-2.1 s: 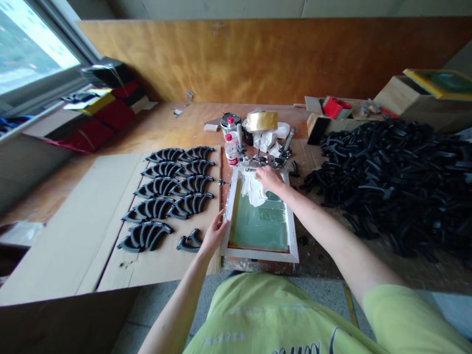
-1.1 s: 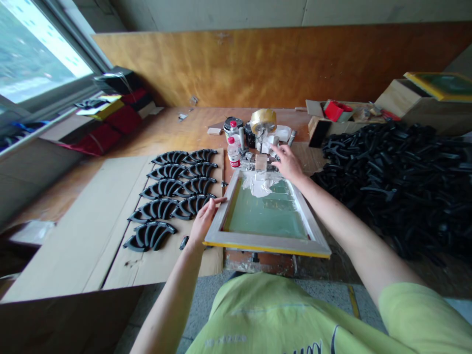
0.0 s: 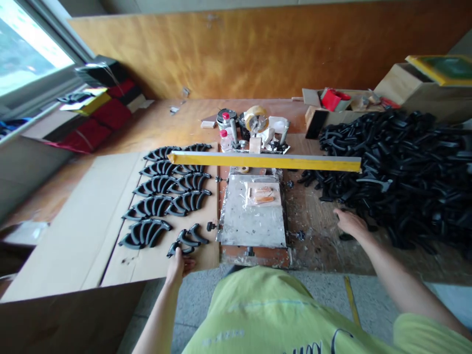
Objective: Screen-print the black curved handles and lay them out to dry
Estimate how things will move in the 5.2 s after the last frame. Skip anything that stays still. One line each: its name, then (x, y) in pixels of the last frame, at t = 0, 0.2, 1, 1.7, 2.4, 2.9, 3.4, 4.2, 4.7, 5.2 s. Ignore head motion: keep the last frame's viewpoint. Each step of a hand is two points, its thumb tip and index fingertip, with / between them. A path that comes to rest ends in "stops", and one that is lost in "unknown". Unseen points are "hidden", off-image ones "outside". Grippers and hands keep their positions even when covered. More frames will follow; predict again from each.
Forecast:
screen-printing frame with yellow edge: (262, 161) (262, 161) (259, 204) (257, 211) (259, 198) (261, 162) (261, 162) (261, 162) (257, 211) (256, 212)
small wooden squeegee: (255, 146) (255, 146) (255, 146) (247, 197) (254, 151) (254, 151) (254, 151) (254, 151) (254, 151) (250, 185)
black curved handle: (339, 208) (293, 197) hidden hidden hidden (246, 197) (179, 259) (177, 254) stops
black curved handle: hidden hidden hidden hidden hidden hidden (325, 198) (256, 195) hidden hidden
left hand: (180, 251)/(190, 258) (185, 236)/(185, 250) (201, 194)/(217, 193) (225, 220)/(224, 213) (199, 189)/(211, 185) (239, 204)/(247, 207) (182, 257)/(193, 260) (196, 172)/(204, 171) (206, 208)/(216, 204) (223, 222)/(222, 214)
right hand: (339, 220)/(333, 214) (299, 195)/(300, 195) unknown

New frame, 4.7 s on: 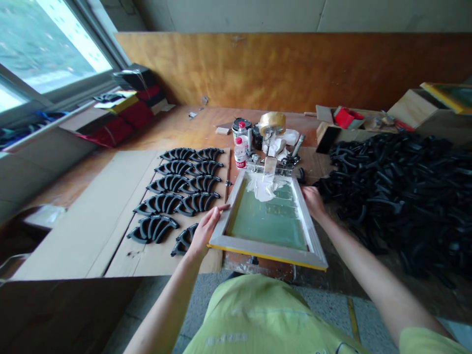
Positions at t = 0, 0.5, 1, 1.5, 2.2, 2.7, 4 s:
screen-printing frame with yellow edge: (267, 217) (264, 219) (264, 220) (270, 206) (288, 167) stops
small wooden squeegee: (270, 166) (263, 191) (263, 206) (267, 159) stops
large cardboard sheet: (133, 212) (133, 212) (133, 212) (133, 212) (133, 212) (133, 212) (71, 226)
black curved handle: hidden hidden hidden hidden (226, 233) (174, 257) (177, 245)
left hand: (219, 209)/(228, 206) (231, 225)/(230, 217) (231, 225)/(230, 218) (215, 195)/(226, 192) (222, 230)/(230, 236) (181, 249)/(188, 261) (52, 267)/(36, 277)
right hand: (298, 191)/(292, 190) (267, 194)/(266, 195) (269, 206)/(265, 207) (299, 164)/(297, 158) (233, 240)/(229, 238) (199, 266)/(198, 251) (205, 268)/(212, 267)

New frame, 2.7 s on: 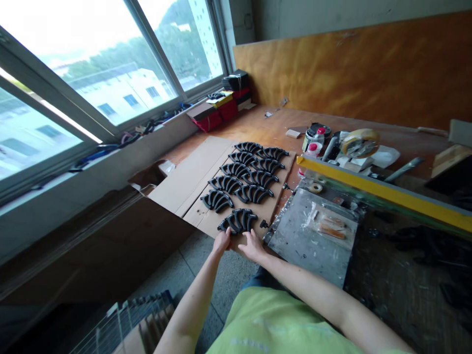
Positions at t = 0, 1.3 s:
large cardboard sheet: (218, 187) (182, 178)
black curved handle: (224, 229) (229, 221)
left hand: (231, 226)/(233, 238) (163, 199)/(157, 201)
right hand: (241, 247)/(243, 234) (245, 252)/(250, 255)

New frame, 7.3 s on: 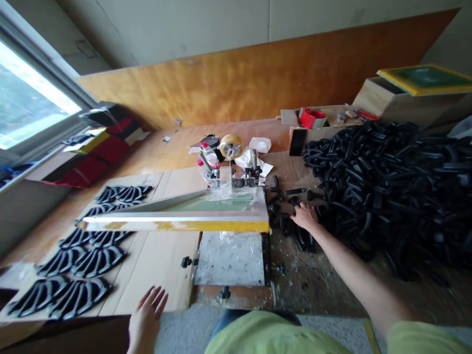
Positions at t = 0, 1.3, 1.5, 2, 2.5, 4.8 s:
screen-printing frame with yellow edge: (203, 210) (234, 235) (238, 239) (241, 238) (240, 238) (235, 230)
small wooden squeegee: (226, 175) (226, 175) (226, 175) (235, 196) (225, 227) (210, 189)
left hand: (155, 290)/(154, 288) (157, 236)/(181, 230) (181, 250)/(191, 238) (196, 250)/(199, 237) (195, 250)/(198, 237) (153, 237)/(178, 229)

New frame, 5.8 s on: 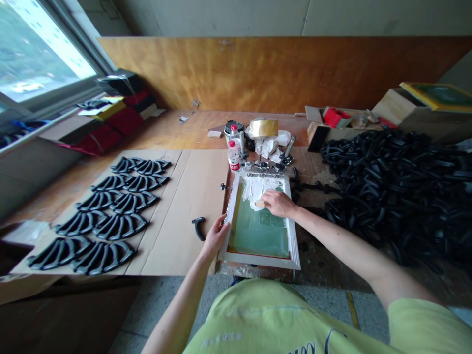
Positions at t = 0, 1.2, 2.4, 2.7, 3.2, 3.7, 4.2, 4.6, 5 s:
screen-printing frame with yellow edge: (262, 219) (257, 172) (264, 213) (261, 219) (261, 219) (263, 217) (269, 170) stops
small wooden squeegee: (260, 203) (267, 161) (267, 161) (263, 176) (257, 198) (270, 162) stops
black curved handle: hidden (297, 208) hidden hidden hidden hidden (244, 212) (215, 227) (186, 243)
black curved handle: hidden hidden hidden hidden hidden hidden hidden (307, 207) (269, 205)
left hand: (230, 223)/(227, 216) (191, 231)/(197, 243) (216, 201)/(225, 199) (231, 222)/(227, 213) (230, 221)/(228, 214) (220, 205)/(225, 201) (243, 212)/(250, 218) unknown
right hand: (262, 204)/(259, 204) (298, 213)/(293, 213) (293, 192)/(288, 190) (266, 182)/(264, 174) (264, 202)/(262, 205) (276, 168)/(275, 158) (253, 217)/(253, 215) (305, 203)/(308, 207) (273, 207)/(268, 204)

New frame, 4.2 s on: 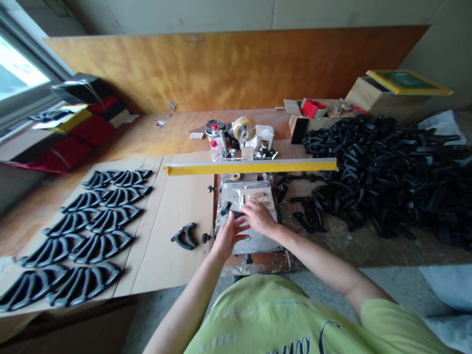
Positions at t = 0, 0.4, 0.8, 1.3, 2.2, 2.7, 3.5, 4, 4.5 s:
screen-printing frame with yellow edge: (251, 166) (251, 166) (251, 166) (253, 212) (252, 216) (255, 191) (251, 165) (251, 165) (254, 202)
small wooden squeegee: (248, 153) (248, 153) (248, 153) (248, 153) (241, 205) (247, 156) stops
black curved handle: (232, 210) (203, 231) (175, 251) (175, 251) (175, 251) (175, 251) (175, 251) (175, 251) hidden
black curved handle: hidden (294, 198) (255, 201) hidden hidden hidden (168, 269) (163, 265) (163, 265)
black curved handle: (301, 220) (301, 220) hidden hidden hidden hidden (303, 219) (257, 198) hidden
right hand: (243, 214)/(243, 212) (293, 194)/(296, 198) (262, 202)/(257, 200) (280, 182)/(274, 176) (253, 203)/(250, 204) (279, 167)/(278, 166) (302, 220)/(302, 216) (267, 200)/(258, 198) (281, 180)/(278, 180)

